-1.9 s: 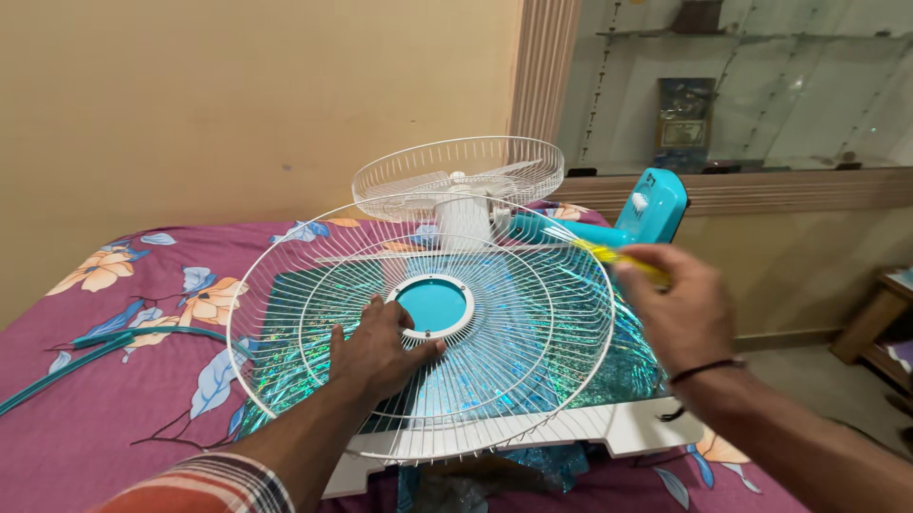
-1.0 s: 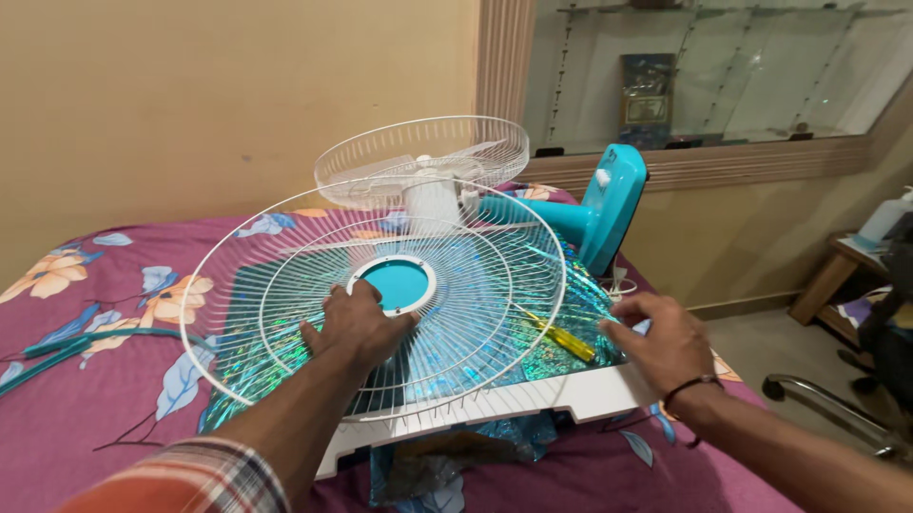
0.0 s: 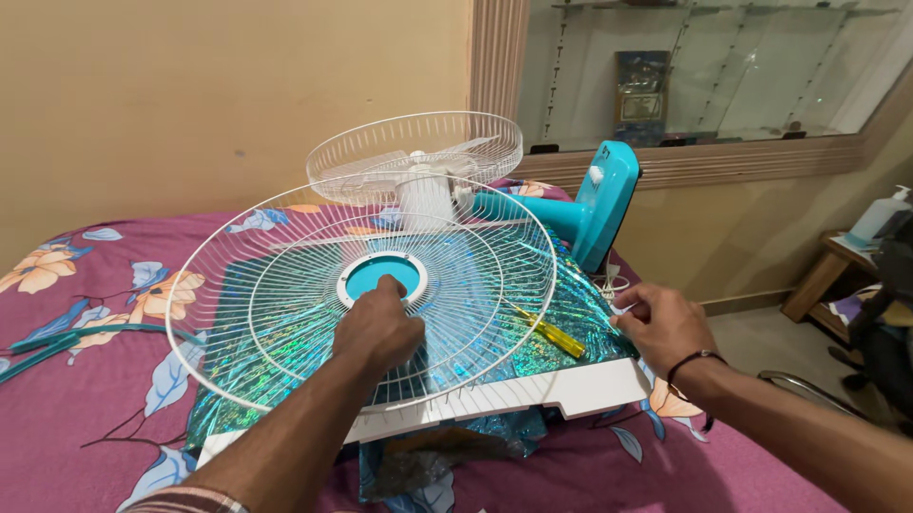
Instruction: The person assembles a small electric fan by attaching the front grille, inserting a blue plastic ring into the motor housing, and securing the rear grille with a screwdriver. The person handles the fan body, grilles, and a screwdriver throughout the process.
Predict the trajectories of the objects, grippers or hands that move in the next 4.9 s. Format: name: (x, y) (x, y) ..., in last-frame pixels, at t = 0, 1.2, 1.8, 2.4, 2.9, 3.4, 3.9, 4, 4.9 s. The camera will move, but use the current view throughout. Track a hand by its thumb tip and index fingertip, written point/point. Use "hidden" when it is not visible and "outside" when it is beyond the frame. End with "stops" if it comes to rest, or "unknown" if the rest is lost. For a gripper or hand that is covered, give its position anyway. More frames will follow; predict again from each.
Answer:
white wire fan grille with blue hub: (377, 286) (376, 297) (344, 295) (372, 285) (392, 284) (393, 283) (377, 286) (389, 276) (400, 284)
yellow screwdriver: (552, 335) (552, 335) (552, 335) (552, 335) (552, 335) (552, 335) (552, 335) (552, 335) (585, 310)
left hand: (407, 326)/(395, 290) (329, 274)/(313, 247) (251, 305)/(260, 283) (466, 270)/(472, 243) (475, 296)/(457, 269) (476, 298)/(462, 279) (450, 305)/(417, 285) (434, 309)/(396, 301) (437, 344)/(401, 302)
right hand: (618, 319)/(623, 311) (483, 233)/(490, 229) (370, 345)/(381, 337) (739, 443)/(743, 442) (711, 447)/(712, 450) (721, 452)/(711, 434) (720, 375)/(711, 369) (693, 322)/(680, 315) (597, 317)/(611, 314)

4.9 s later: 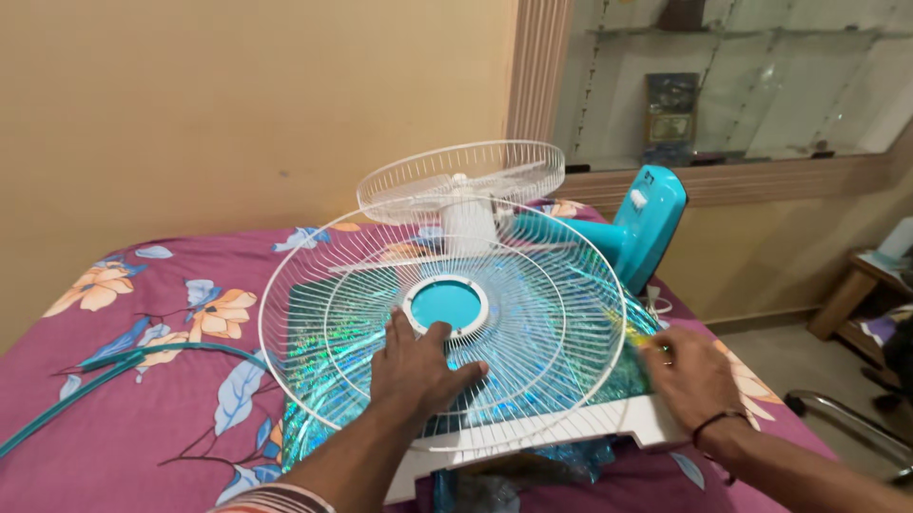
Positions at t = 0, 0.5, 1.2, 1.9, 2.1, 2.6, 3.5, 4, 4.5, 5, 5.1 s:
white wire fan grille with blue hub: (445, 309) (453, 311) (456, 310) (460, 318) stops
yellow screwdriver: (632, 335) (570, 228) (501, 295) (498, 298) (499, 296) (489, 294) (478, 296) (464, 299) (463, 294) (465, 298) (465, 301)
left hand: (485, 370)/(445, 327) (483, 381)/(439, 328) (477, 381)/(448, 332) (474, 389)/(449, 339) (476, 389)/(424, 317) (477, 389)/(416, 314) (479, 387)/(419, 311) (478, 393)/(420, 314) (476, 392)/(418, 314) stops
right hand: (643, 342)/(656, 338) (595, 232)/(590, 222) (508, 288)/(508, 284) (506, 281)/(502, 275) (507, 283)/(504, 277) (497, 279)/(494, 272) (471, 265)/(491, 270) (468, 278)/(464, 278) (466, 288)/(456, 285) (459, 281)/(472, 274) (467, 285)/(474, 278)

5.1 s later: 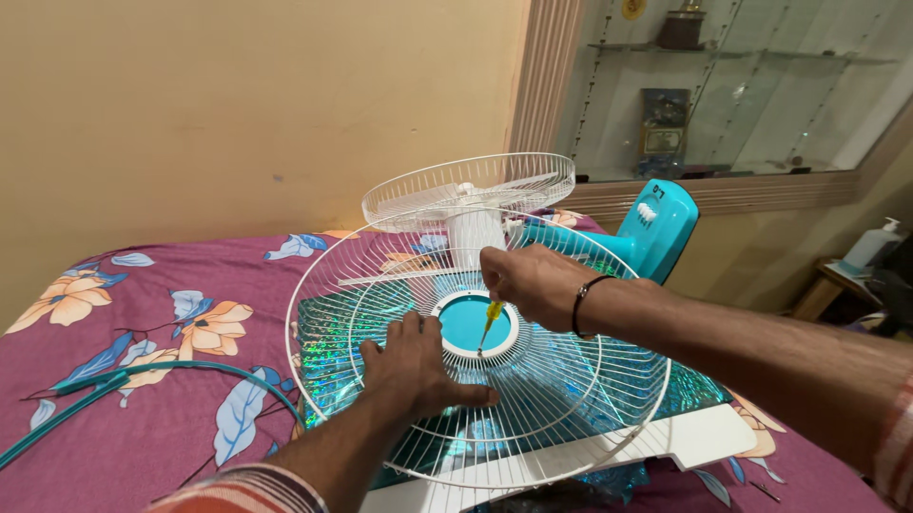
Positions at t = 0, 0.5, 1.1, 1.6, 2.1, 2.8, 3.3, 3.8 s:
yellow screwdriver: (494, 311) (501, 309) (508, 307) (507, 302) (502, 312) (490, 316) (498, 312) (526, 295)
right hand: (491, 293)/(497, 286) (495, 279)/(510, 288) (512, 291)/(513, 291) (513, 301)/(509, 287) (508, 293)/(510, 288) (507, 303)/(493, 311) (492, 292)/(507, 288) (535, 297)/(521, 286)

